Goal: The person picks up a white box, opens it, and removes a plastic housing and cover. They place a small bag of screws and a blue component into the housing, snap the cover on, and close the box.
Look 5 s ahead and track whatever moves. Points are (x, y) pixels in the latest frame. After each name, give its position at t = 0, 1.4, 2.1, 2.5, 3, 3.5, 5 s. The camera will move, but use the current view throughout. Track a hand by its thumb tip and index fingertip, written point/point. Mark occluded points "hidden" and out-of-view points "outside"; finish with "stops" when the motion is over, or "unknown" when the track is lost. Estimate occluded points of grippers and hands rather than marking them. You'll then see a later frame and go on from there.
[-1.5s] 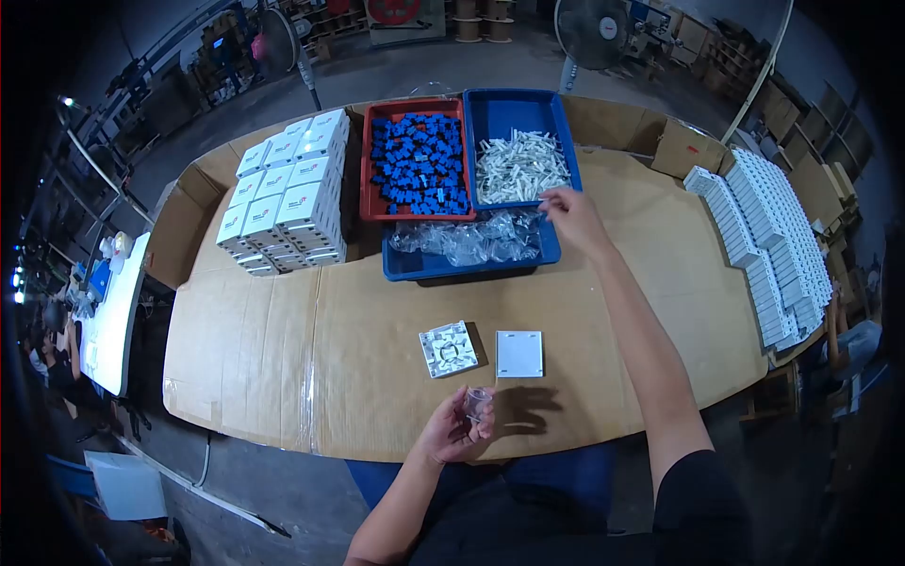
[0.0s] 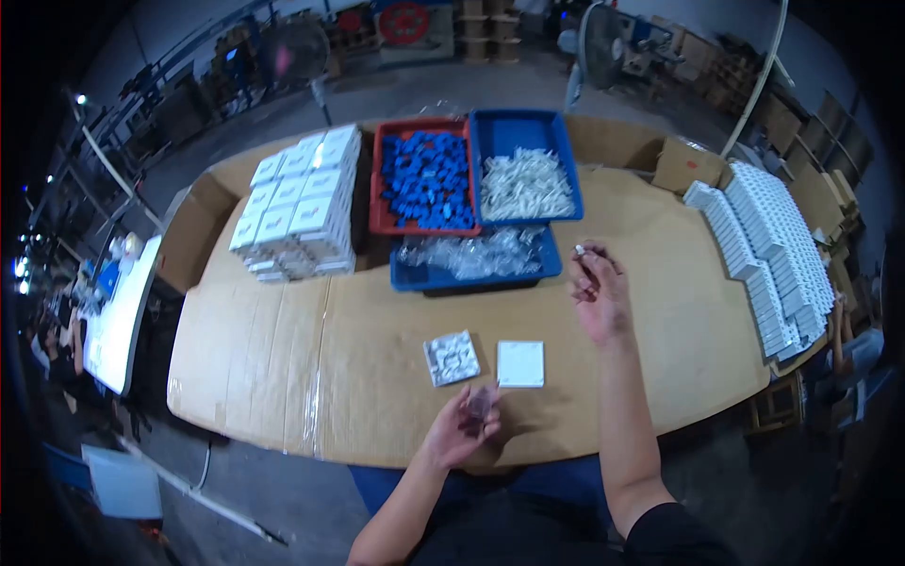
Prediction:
small clear plastic bag: (477, 408) (495, 405) (499, 407) (492, 403) (489, 398) (494, 394) (498, 399)
white wall plug with screw: (580, 250) hidden hidden (491, 411) (489, 407) (491, 404) hidden
white wall plug with screw: hidden hidden hidden hidden (545, 179) (546, 183) (502, 383)
left hand: (462, 387)/(491, 386) (481, 380)/(506, 383) (482, 387)/(507, 395) (474, 385)/(501, 388) (464, 376)/(501, 382) (469, 376)/(507, 382) (481, 386)/(509, 387)
right hand: (590, 254)/(583, 248) (503, 394)/(493, 400) (509, 384)/(499, 387) (557, 266)/(553, 262) (543, 181)/(542, 175) (538, 181)/(539, 177) (511, 386)/(509, 381)

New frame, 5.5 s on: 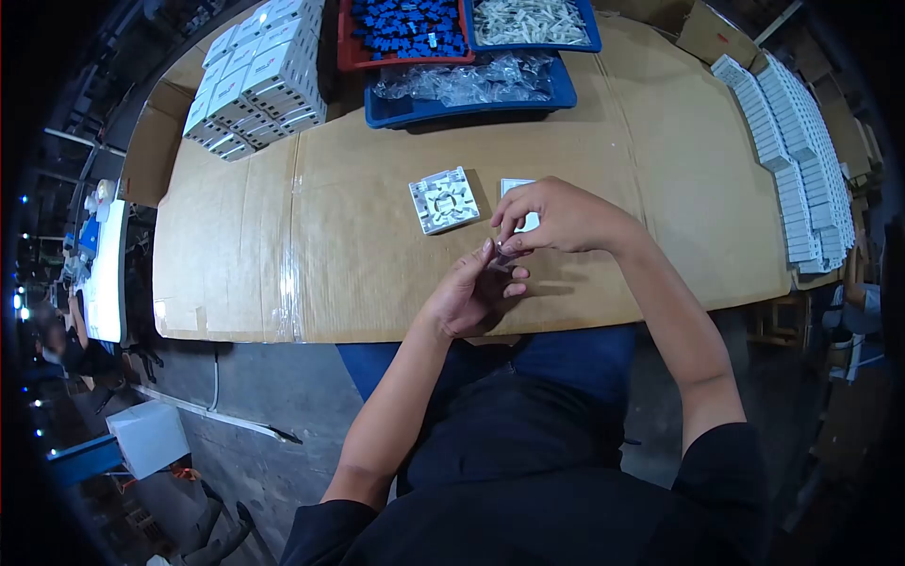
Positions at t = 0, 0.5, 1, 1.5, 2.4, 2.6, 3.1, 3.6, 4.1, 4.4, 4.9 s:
small clear plastic bag: (499, 263) (504, 265) (501, 263) (499, 251) (502, 248) (505, 249) (504, 250) (501, 252) (501, 265) (505, 264) (521, 233)
white wall plug with screw: hidden hidden hidden hidden outside outside (531, 183) (503, 238) hidden hidden hidden
left hand: (484, 239)/(511, 243) (486, 244)/(506, 247) (483, 245)/(506, 244) (476, 233)/(517, 233) (481, 232)/(521, 235) (482, 234)/(521, 234) (479, 234)/(519, 236) (484, 234)/(517, 242) (490, 243)/(517, 253) (499, 231)/(525, 248) (508, 223)/(529, 232)
right hand: (511, 250)/(509, 242) (503, 250)/(494, 257) (500, 259)/(493, 264) (554, 20)/(550, 15) outside outside (536, 181)/(531, 177) (516, 240)/(510, 230) (505, 261)/(500, 272) (517, 247)/(508, 260) (522, 233)/(510, 241)

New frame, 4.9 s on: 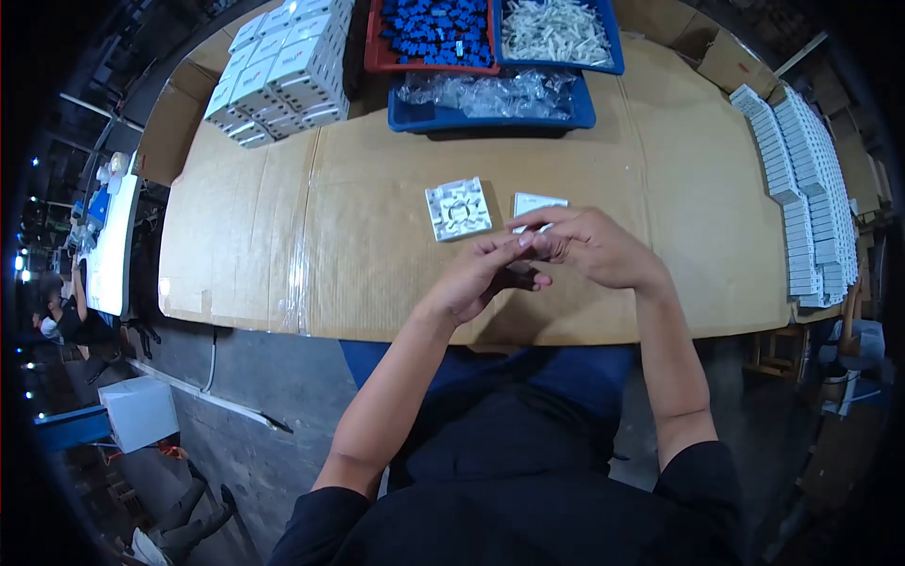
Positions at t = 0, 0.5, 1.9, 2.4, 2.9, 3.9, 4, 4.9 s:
small clear plastic bag: (532, 249) (508, 269) (497, 250) (501, 252) (493, 261) (482, 249) stops
white wall plug with screw: hidden hidden (577, 174) (517, 226) (492, 248) hidden hidden hidden
left hand: (520, 238)/(539, 248) (490, 246)/(527, 253) (471, 231)/(511, 228) (481, 230)/(519, 231) (471, 237)/(505, 238) (481, 260)/(490, 257) (479, 257)/(481, 245) (465, 235)/(468, 230)
right hand: (533, 251)/(521, 256) (597, 83)/(591, 80) (580, 171)/(576, 159) (536, 223)/(534, 214) (509, 246)/(501, 242) (504, 254)/(497, 224) (497, 242)/(497, 212) (496, 233)/(494, 226)

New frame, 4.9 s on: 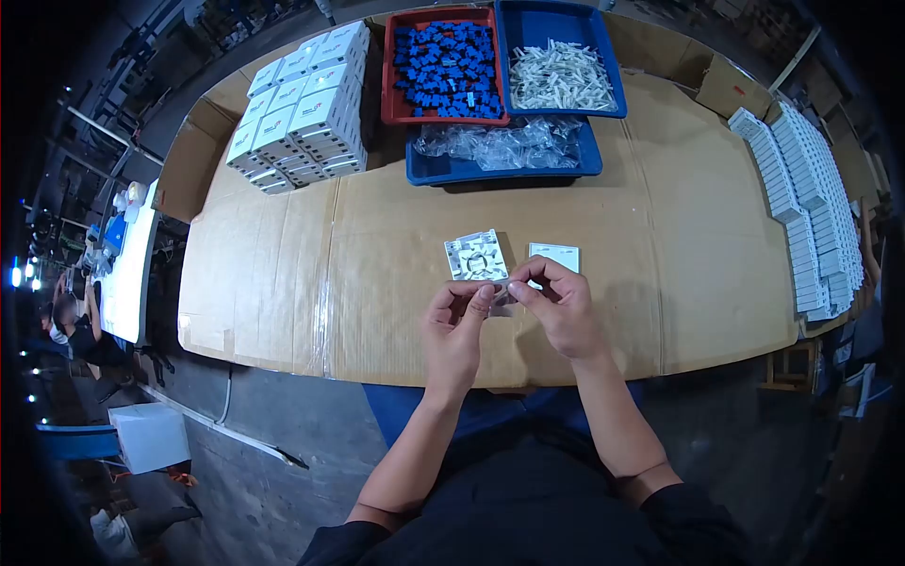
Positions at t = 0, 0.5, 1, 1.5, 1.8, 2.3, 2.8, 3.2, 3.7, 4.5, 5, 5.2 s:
small clear plastic bag: (501, 299) (496, 301) (499, 308) (502, 327) (499, 343) (489, 336) (492, 333) (517, 307) (513, 290) (501, 295) (497, 303) (482, 270)
left hand: (485, 290)/(488, 285) (481, 294)/(482, 288) (485, 301)/(487, 291) (491, 324)/(492, 312) (489, 332)/(490, 319) (478, 328)/(481, 315) (462, 313)/(475, 312) (498, 304)/(501, 295) (505, 297)/(503, 280) (489, 303)/(485, 286) (485, 320)/(488, 295) (467, 287)/(473, 266)
right hand: (513, 287)/(512, 280) (517, 290)/(513, 283) (514, 297)/(513, 292) (510, 318)/(511, 311) (505, 332)/(506, 323) (503, 334)/(508, 329) (517, 339)/(511, 326) (522, 318)/(524, 297) (533, 300)/(531, 274) (522, 297)/(515, 282) (512, 303)/(506, 289) (500, 271)/(492, 254)

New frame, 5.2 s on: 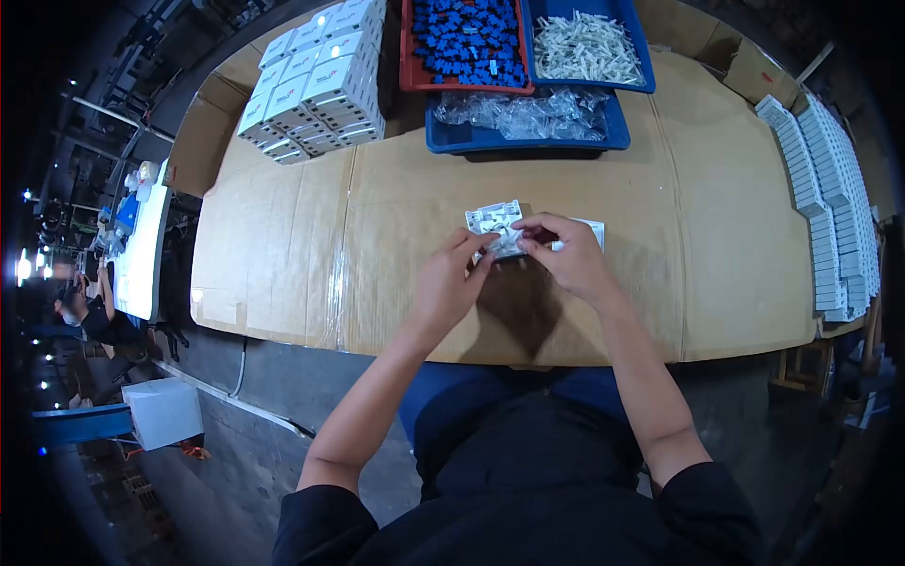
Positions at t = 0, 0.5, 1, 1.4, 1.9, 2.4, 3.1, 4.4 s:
left hand: (489, 259)/(495, 237) (484, 242)/(484, 230) (486, 245)/(489, 235) (488, 267)/(491, 242) (489, 275)/(493, 247) (489, 278)/(496, 246) (503, 273)/(487, 222) (504, 259)/(478, 212)
right hand: (523, 244)/(516, 225) (518, 235)/(515, 219) (525, 242)/(528, 238) (523, 243)/(527, 240) (526, 246)/(529, 244) (527, 249)/(523, 246) (518, 195)/(519, 192) outside

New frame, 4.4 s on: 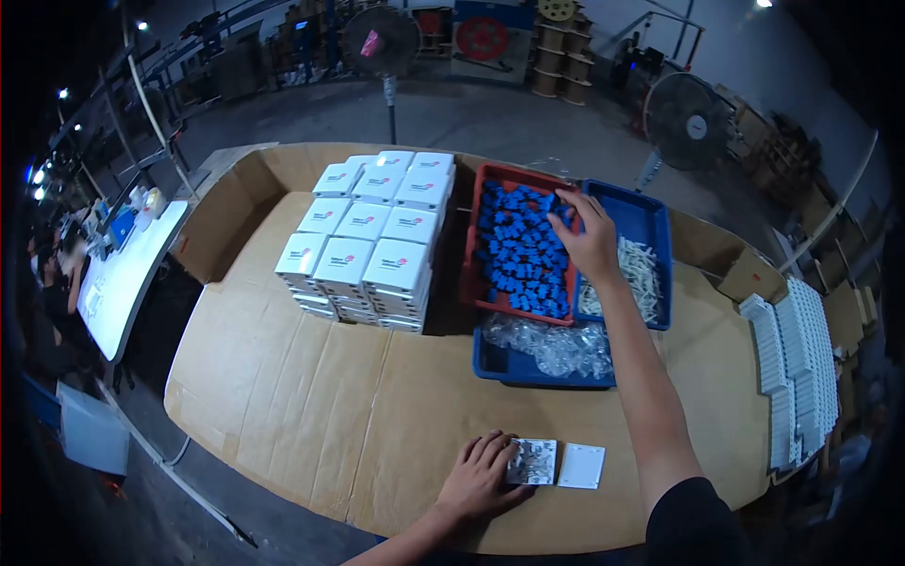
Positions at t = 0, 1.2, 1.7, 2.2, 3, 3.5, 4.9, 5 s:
small clear plastic bag: (532, 463) (532, 463) (532, 463) (532, 463) (529, 461) (527, 461) (545, 506) (546, 506)
white square plastic housing: (532, 461) (532, 461) (532, 461) (532, 461) (521, 450) (530, 460) (550, 509) (553, 509)
flat white square cover: (581, 466) (581, 466) (581, 466) (581, 466) (581, 466) (576, 471) (603, 476) (590, 486)
small blue connector: hidden (708, 476) (556, 442) (519, 444) (513, 444) (522, 446) (576, 523) (578, 522)
left hand: (532, 487)/(514, 444) (533, 495)/(522, 450) (526, 487)/(512, 441) (523, 486)/(507, 438) (516, 482)/(508, 436) (545, 492)/(512, 450) (523, 499)/(574, 498) (523, 500)/(576, 499)
right hand: (553, 220)/(561, 193) (702, 497)/(715, 441) (553, 456)/(554, 430) (523, 456)/(520, 437) (514, 471)/(517, 448) (588, 502)/(590, 477) (630, 483)/(588, 468) (613, 502)/(574, 471)

